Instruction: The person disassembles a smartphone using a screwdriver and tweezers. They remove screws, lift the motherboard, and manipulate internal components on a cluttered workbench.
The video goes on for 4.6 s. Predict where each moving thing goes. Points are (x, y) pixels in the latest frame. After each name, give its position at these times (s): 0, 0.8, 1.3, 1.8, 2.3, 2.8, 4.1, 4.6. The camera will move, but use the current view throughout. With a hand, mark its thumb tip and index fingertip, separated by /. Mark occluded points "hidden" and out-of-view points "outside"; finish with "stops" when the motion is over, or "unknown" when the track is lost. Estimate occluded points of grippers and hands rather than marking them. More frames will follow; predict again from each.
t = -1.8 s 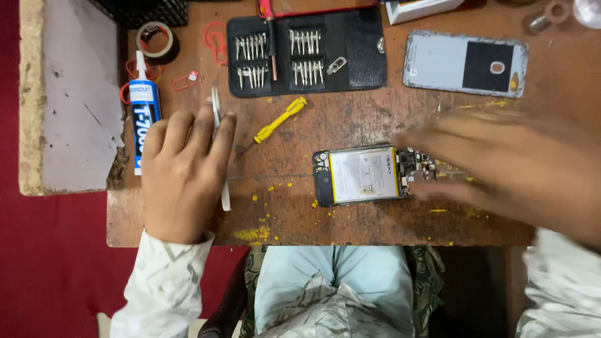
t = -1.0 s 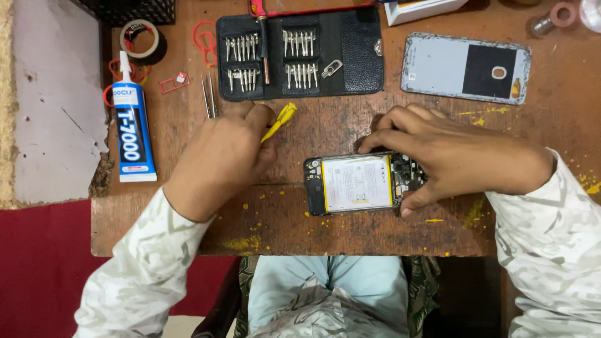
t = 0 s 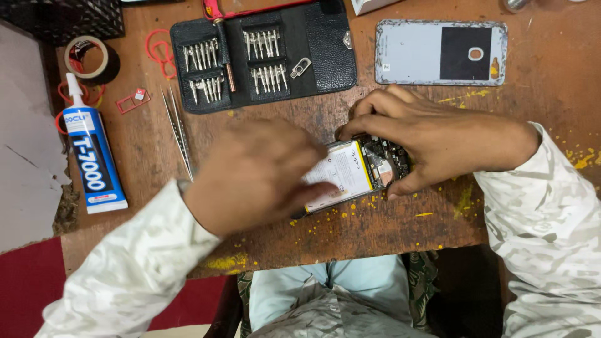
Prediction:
opened smartphone with exposed battery: (346, 175) (347, 172) (345, 174) (347, 173) (349, 173) (353, 167) (310, 185) (318, 174)
yellow screwdriver: hidden hidden hidden hidden hidden hidden (256, 137) (290, 66)
left hand: (327, 194)/(319, 158) (328, 203)/(329, 167) (316, 211)/(326, 153) (325, 207)/(315, 153) (333, 205)/(324, 149) (345, 204)/(327, 148) (239, 176)/(235, 131) (303, 91)/outside
right hand: (396, 196)/(342, 134) (393, 193)/(342, 135) (396, 192)/(344, 135) (396, 190)/(343, 135) (399, 189)/(345, 136) (403, 179)/(350, 138) (384, 183)/(361, 127) (390, 190)/(352, 116)

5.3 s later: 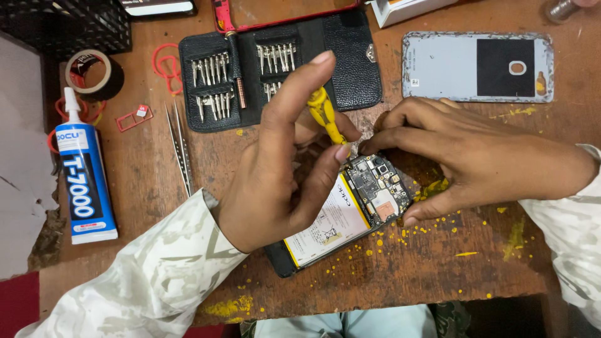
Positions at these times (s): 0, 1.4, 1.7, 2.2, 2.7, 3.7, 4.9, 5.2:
opened smartphone with exposed battery: (334, 214) (335, 231) (335, 230) (335, 230) (337, 229) (337, 228) (339, 230) (337, 234)
yellow screwdriver: (329, 122) hidden (357, 171) (354, 178) (350, 186) hidden (350, 149) (353, 139)
left hand: (342, 147)/(314, 56) (360, 189)/(394, 144) (351, 186)/(362, 139) (365, 195)/(349, 153) (382, 206)/(357, 162) (358, 189)/(381, 142) (363, 183)/(390, 131) (341, 184)/(379, 134)
right hand: (413, 229)/(367, 152) (411, 229)/(372, 163) (413, 228)/(367, 155) (418, 224)/(362, 151) (419, 226)/(362, 154) (417, 225)/(366, 146) (420, 227)/(369, 147) (409, 223)/(367, 158)

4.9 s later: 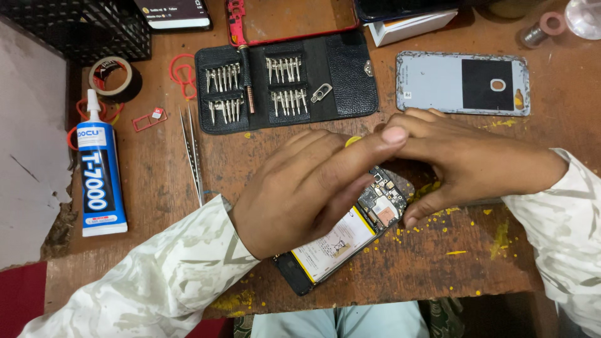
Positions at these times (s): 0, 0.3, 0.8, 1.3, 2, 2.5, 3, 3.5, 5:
yellow screwdriver: (354, 144) (357, 134) (352, 186) (349, 170) (351, 149) (357, 160) (342, 148) (332, 149) (318, 126)
left hand: (364, 177)/(390, 125) (345, 178)/(381, 126) (369, 197)/(378, 130) (373, 204)/(364, 111) (365, 168)/(350, 116) (358, 174)/(370, 130) (361, 165)/(366, 102) (364, 167)/(342, 107) (336, 137)/(316, 85)
right hand: (414, 227)/(367, 153) (405, 220)/(366, 160) (376, 191)/(362, 170) (376, 192)/(357, 167) (357, 192)/(350, 167) (361, 190)/(353, 166) (359, 187)/(355, 168) (353, 192)/(349, 169) (433, 99)/(436, 78)

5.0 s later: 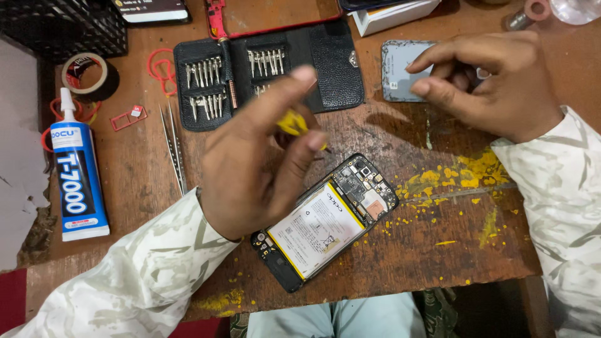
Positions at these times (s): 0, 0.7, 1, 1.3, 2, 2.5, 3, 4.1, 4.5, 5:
opened smartphone with exposed battery: (325, 222) (332, 222) (334, 218) (333, 218) (332, 218) (331, 217) (329, 220) (327, 229) (323, 243) (318, 189)
yellow screwdriver: (297, 126) (345, 175) (359, 195) (361, 201) hidden hidden hidden hidden (364, 210) hidden
left hand: (317, 136)/(291, 83) (365, 199)/(355, 138) (377, 218)/(373, 163) (373, 225)/(370, 172) (383, 234)/(395, 182) (396, 254)/(431, 216) (402, 250)/(422, 222) (404, 250)/(415, 207) (388, 242)/(408, 206) (399, 250)/(406, 217)
right hand: (419, 91)/(421, 70) (404, 217)/(349, 149) (403, 214)/(351, 152) (405, 215)/(350, 150) (400, 212)/(347, 154) (403, 206)/(343, 152) (399, 209)/(343, 153) (403, 210)/(342, 160) (411, 239)/(340, 176) (397, 217)/(356, 140)

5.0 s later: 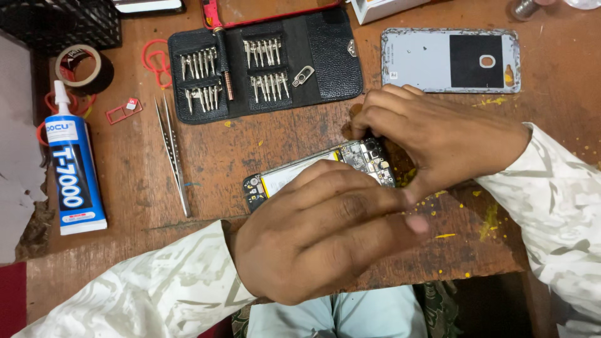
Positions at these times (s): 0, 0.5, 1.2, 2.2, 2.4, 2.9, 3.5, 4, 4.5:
yellow screwdriver: hidden hidden (361, 224) (384, 238) (365, 199) hidden hidden hidden hidden
left hand: (403, 249)/(414, 216) (382, 246)/(407, 201) (409, 261)/(415, 215) (380, 230)/(414, 182) (373, 231)/(417, 194) (384, 227)/(413, 202) (391, 246)/(401, 194) (383, 239)/(410, 207) (381, 247)/(417, 216)
right hand: (399, 212)/(358, 131) (405, 213)/(359, 131) (399, 205)/(357, 131) (395, 205)/(359, 132) (395, 194)/(361, 132) (402, 201)/(367, 138) (392, 203)/(378, 142) (400, 207)/(375, 141) (406, 202)/(371, 139)

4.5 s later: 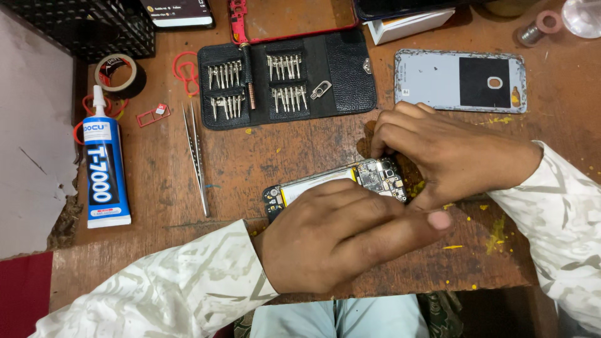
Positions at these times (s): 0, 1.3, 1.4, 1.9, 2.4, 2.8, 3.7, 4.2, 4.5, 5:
left hand: (398, 249)/(434, 217) (390, 237)/(413, 187) (392, 239)/(412, 187) (396, 233)/(408, 173) (368, 248)/(363, 231) (367, 244)/(366, 229) (367, 236)/(356, 228) (368, 235)/(355, 225) (362, 238)/(353, 230) (367, 247)/(351, 232)
right hand: (417, 213)/(384, 152) (401, 210)/(382, 154) (400, 204)/(384, 155) (405, 228)/(380, 154) (410, 235)/(380, 156) (410, 239)/(377, 155) (408, 240)/(375, 156) (409, 239)/(373, 157) (404, 241)/(367, 159) (406, 243)/(370, 166)

